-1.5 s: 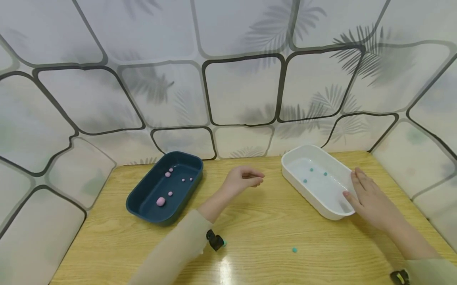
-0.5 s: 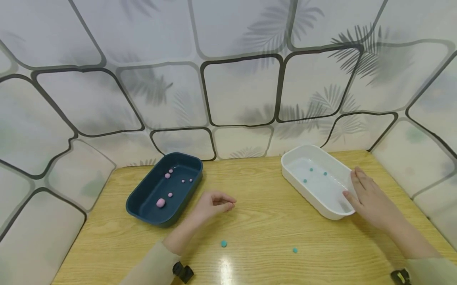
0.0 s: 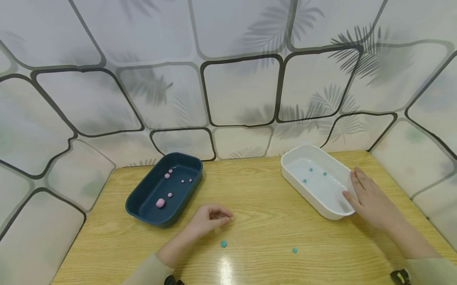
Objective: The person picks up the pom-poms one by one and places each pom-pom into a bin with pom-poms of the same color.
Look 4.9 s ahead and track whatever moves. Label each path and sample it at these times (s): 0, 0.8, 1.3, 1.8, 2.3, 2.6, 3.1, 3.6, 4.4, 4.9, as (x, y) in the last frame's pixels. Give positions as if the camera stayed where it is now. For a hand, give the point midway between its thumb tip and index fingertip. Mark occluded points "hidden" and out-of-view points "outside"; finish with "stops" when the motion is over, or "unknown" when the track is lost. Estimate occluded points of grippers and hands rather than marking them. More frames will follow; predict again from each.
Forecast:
larger teal pom-pom: (224, 244) (224, 244) (224, 244) (224, 244) (226, 242) (229, 237) (242, 228) (257, 217) (275, 199) (286, 188)
left hand: (231, 217) (225, 237) (227, 243) (226, 244) (228, 242) (232, 238) (244, 227) (258, 217) (276, 198) (287, 187)

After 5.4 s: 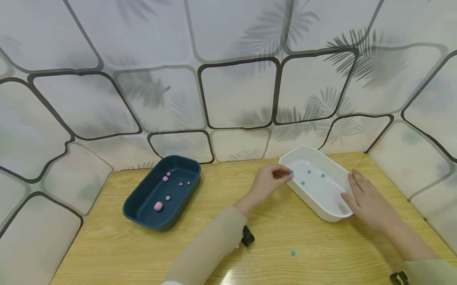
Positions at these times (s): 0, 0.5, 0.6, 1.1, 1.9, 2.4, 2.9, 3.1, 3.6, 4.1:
larger teal pom-pom: (291, 175) (297, 167) (298, 167) (300, 167) (307, 164) stops
left hand: (292, 175) (298, 167) (298, 167) (299, 167) (296, 163) (297, 165) (296, 171) (297, 176) (299, 191) (297, 205)

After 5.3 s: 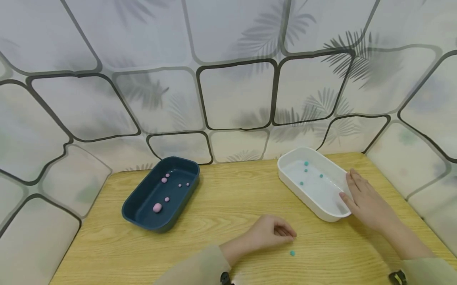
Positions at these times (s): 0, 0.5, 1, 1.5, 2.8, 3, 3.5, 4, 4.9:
small teal pom-pom: (292, 253) (292, 253) (292, 253) (293, 253) (296, 244) (299, 240) (305, 229) (310, 212) (308, 178)
left hand: (294, 238) (296, 249) (295, 253) (295, 254) (299, 244) (302, 240) (308, 229) (314, 212) (312, 179)

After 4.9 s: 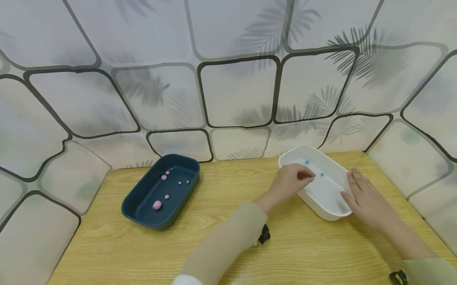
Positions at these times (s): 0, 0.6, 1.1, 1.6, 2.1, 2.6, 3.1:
small teal pom-pom: (312, 179) (311, 171) (293, 174) stops
left hand: (313, 178) (309, 172) (306, 167) (307, 169) (304, 175) (301, 180) (283, 179)

